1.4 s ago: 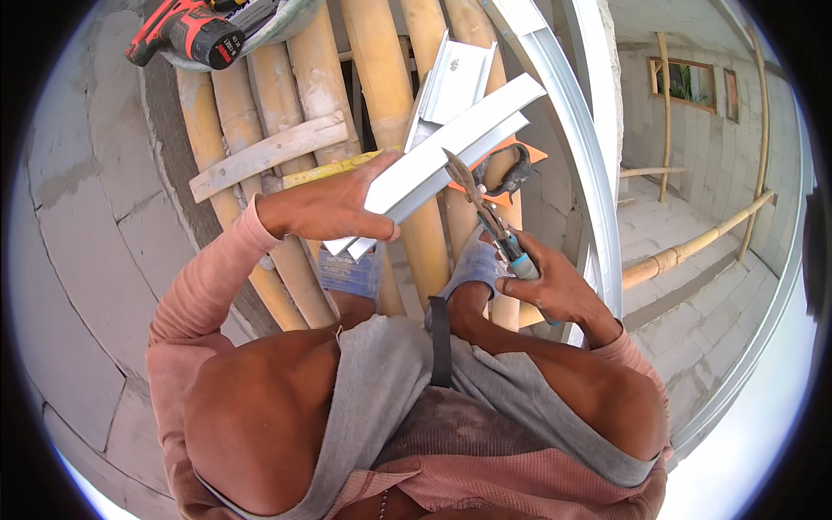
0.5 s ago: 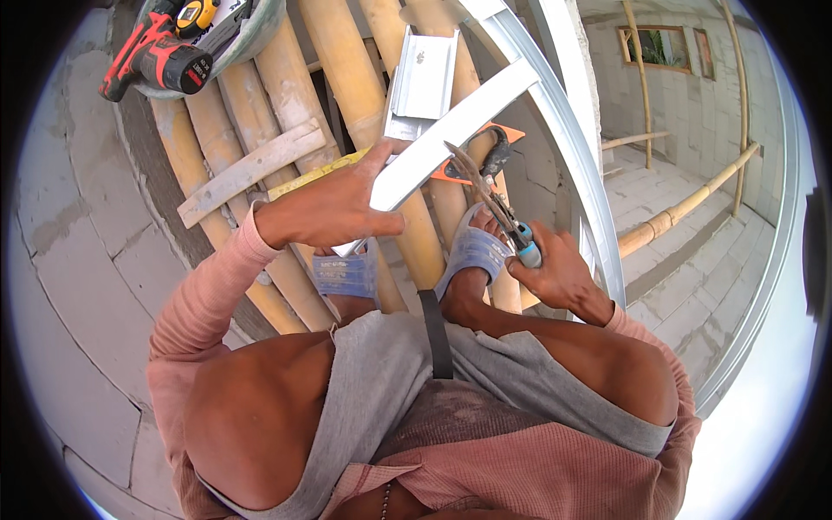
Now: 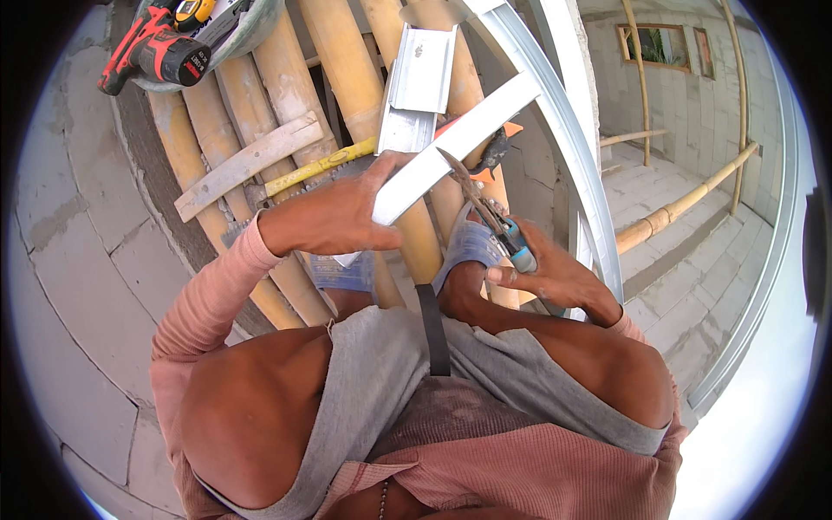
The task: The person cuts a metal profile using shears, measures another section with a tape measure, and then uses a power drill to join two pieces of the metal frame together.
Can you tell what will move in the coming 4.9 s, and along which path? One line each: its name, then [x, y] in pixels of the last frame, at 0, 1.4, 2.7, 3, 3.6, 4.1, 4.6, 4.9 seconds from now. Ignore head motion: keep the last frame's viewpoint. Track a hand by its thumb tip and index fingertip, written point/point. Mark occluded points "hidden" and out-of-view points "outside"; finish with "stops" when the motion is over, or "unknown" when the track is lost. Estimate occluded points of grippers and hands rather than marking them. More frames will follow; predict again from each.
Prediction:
silver metal channel profile: [445, 152] [444, 196] [479, 116] [402, 85] [402, 142] [409, 208] [396, 102] [414, 129]
teal-handled tin snips: [491, 214] [495, 236] [540, 218] [568, 170] [546, 161] [461, 195] [508, 176] [486, 191]
left hand: [397, 243]/[400, 167] [414, 267]/[413, 202] [436, 214]/[429, 138] [424, 196]/[417, 145] [359, 158]/[436, 188] [407, 264]/[410, 250] [366, 169]/[390, 159] [386, 198]/[394, 190]
right hand: [489, 277]/[506, 218] [509, 288]/[517, 278] [559, 297]/[545, 268] [548, 235]/[538, 215] [531, 202]/[535, 128] [542, 166]/[515, 103] [520, 254]/[502, 217] [508, 271]/[498, 211]

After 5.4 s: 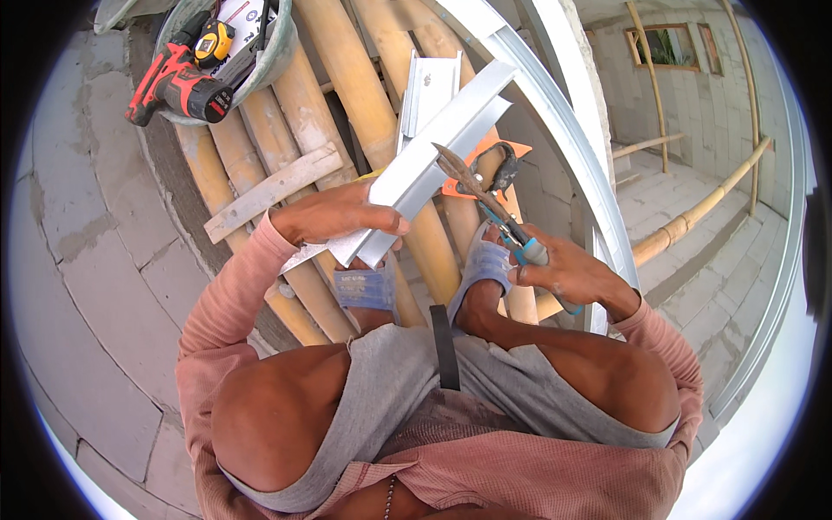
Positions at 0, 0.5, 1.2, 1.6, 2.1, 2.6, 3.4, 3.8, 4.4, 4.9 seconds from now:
silver metal channel profile: [422, 164] [428, 182] [438, 177] [440, 181] [448, 193] [458, 200] [478, 182] [492, 183] [501, 166] [457, 131]
teal-handled tin snips: [494, 212] [498, 226] [505, 237] [502, 242] [510, 246] [515, 255] [540, 233] [552, 228] [581, 190] [534, 163]
left hand: [403, 230]/[405, 211] [407, 250]/[406, 231] [415, 251]/[416, 212] [410, 259]/[423, 191] [426, 269]/[434, 202] [423, 281]/[427, 200] [451, 266]/[439, 180] [464, 265]/[456, 183] [506, 244]/[481, 169] [365, 182]/[387, 183]
right hand: [515, 279]/[514, 232] [506, 281]/[511, 255] [506, 287]/[522, 261] [503, 314]/[516, 247] [528, 309]/[524, 254] [514, 305]/[525, 256] [550, 278]/[565, 263] [552, 267]/[570, 259] [589, 226]/[607, 226] [560, 201]/[580, 188]

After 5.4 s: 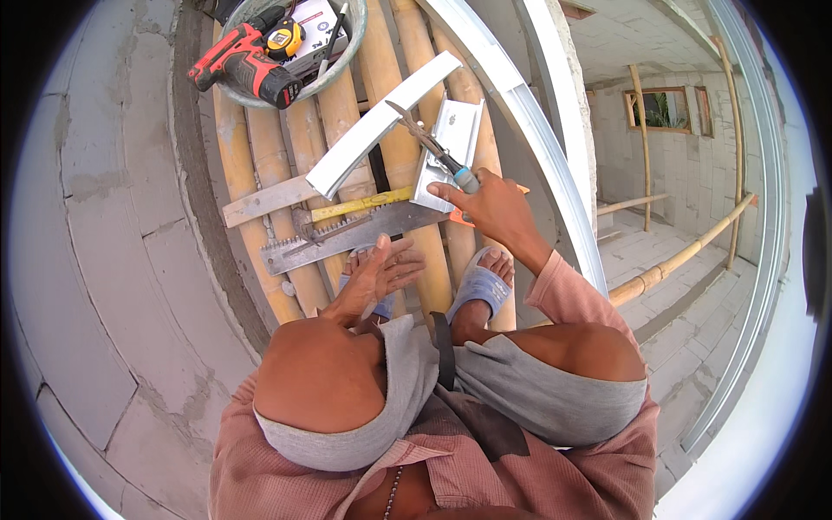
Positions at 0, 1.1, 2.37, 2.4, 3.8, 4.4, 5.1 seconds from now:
silver metal channel profile: [380, 120] [343, 123] [407, 173] [407, 173] [419, 128] [442, 133] [442, 119]
teal-handled tin snips: [435, 148] [395, 142] [450, 223] [450, 223] [482, 180] [494, 182] [497, 160]
left hand: [372, 241]/[404, 248] [442, 151]/[458, 155] [380, 241]/[376, 179] [381, 241]/[375, 179] [399, 202]/[394, 138] [420, 214]/[406, 135] [437, 210]/[406, 124]
right hand: [436, 196]/[480, 202] [407, 176]/[443, 180] [453, 259]/[464, 237] [454, 258]/[465, 240] [488, 231]/[496, 190] [499, 207]/[517, 191] [513, 190]/[524, 175]

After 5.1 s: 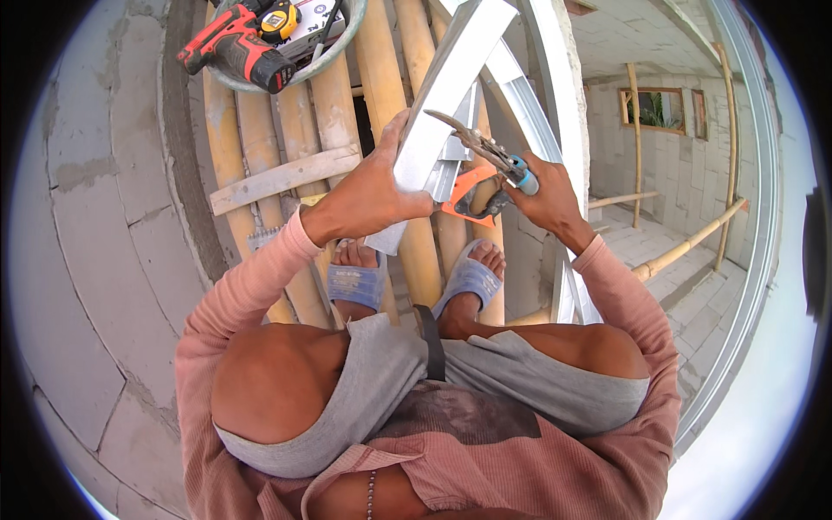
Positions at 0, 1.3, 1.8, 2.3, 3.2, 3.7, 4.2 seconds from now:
silver metal channel profile: [439, 110] [442, 128] [346, 106] [213, 186] [207, 208] [209, 223] [205, 229]
teal-handled tin snips: [491, 153] [500, 165] [492, 211] [394, 44] [379, 44] [375, 53] [375, 53]
left hand: [431, 204]/[400, 114] [425, 199]/[405, 116] [351, 204]/[341, 136] [228, 298]/[257, 223] [224, 279]/[252, 233] [248, 271]/[252, 237] [238, 262]/[249, 240]
right hand: [506, 185]/[517, 170] [528, 200]/[539, 194] [533, 265]/[505, 236] [429, 51]/[395, 59] [394, 63]/[411, 49] outside outside

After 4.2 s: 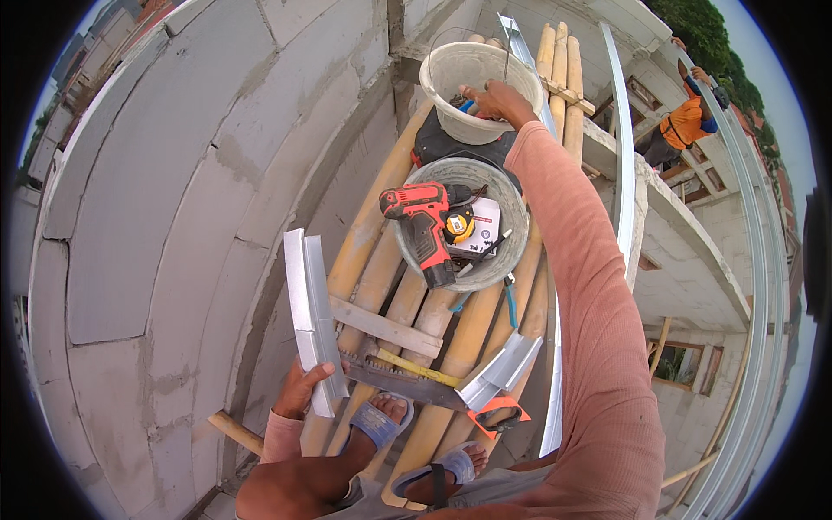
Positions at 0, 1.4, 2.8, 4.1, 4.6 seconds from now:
silver metal channel profile: [313, 318] [354, 319] [393, 413] [372, 407] [373, 409]
blue-handled pliers: [467, 104] [509, 417] [464, 425] [441, 432] [445, 440]
left hand: [330, 366]/[335, 349] [324, 340]/[362, 350] [340, 413]/[362, 375] [356, 395]/[347, 385] [361, 395]/[349, 389]
right hand: [467, 87]/[480, 95] [515, 436]/[516, 421] [482, 443]/[475, 424] [440, 439]/[450, 424] [448, 452]/[462, 442]

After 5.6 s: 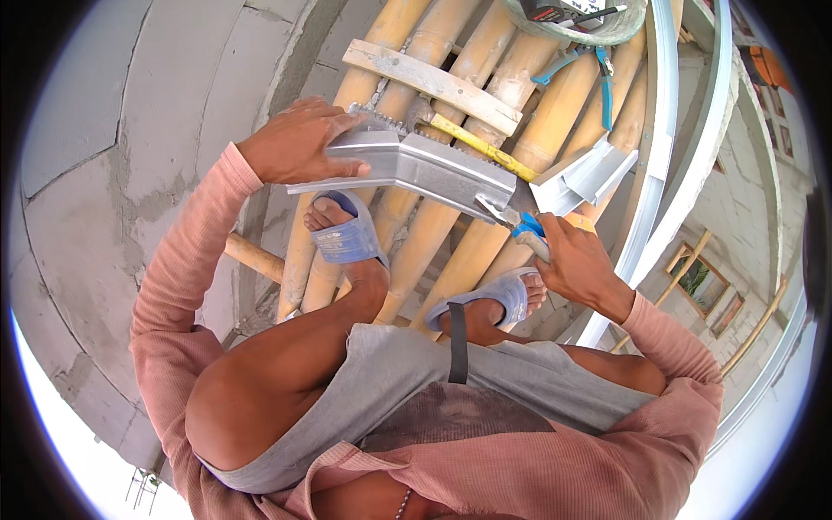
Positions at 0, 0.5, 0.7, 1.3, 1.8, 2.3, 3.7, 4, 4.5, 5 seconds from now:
silver metal channel profile: [406, 162] [436, 91] [422, 68] [464, 48] [455, 219] [453, 105] [481, 113] [489, 100] [408, 78] [411, 43]
blue-handled pliers: [520, 225] [566, 172] [516, 150] [594, 161] [583, 256] [527, 202] [581, 212] [577, 207] [567, 195] [522, 130]
short silver metal channel piece: hidden hidden hidden hidden hidden hidden hidden hidden [533, 119] [486, 57]
left hand: [356, 165]/[357, 112] [440, 128]/[418, 142] [441, 78]/[431, 99] [458, 95]/[445, 108] [356, 241]/[424, 184] [442, 140]/[436, 155] [443, 142]/[417, 142] [476, 114]/[443, 138] [422, 54]/[434, 82] [407, 22]/[436, 35]
right hand: [537, 262]/[542, 229] [582, 202]/[600, 183] [540, 200]/[554, 174] [592, 195]/[615, 169] [597, 258]/[599, 228] [533, 247]/[552, 216] [587, 249]/[602, 205] [577, 242]/[595, 207] [561, 228]/[569, 200] [513, 142]/[515, 138]

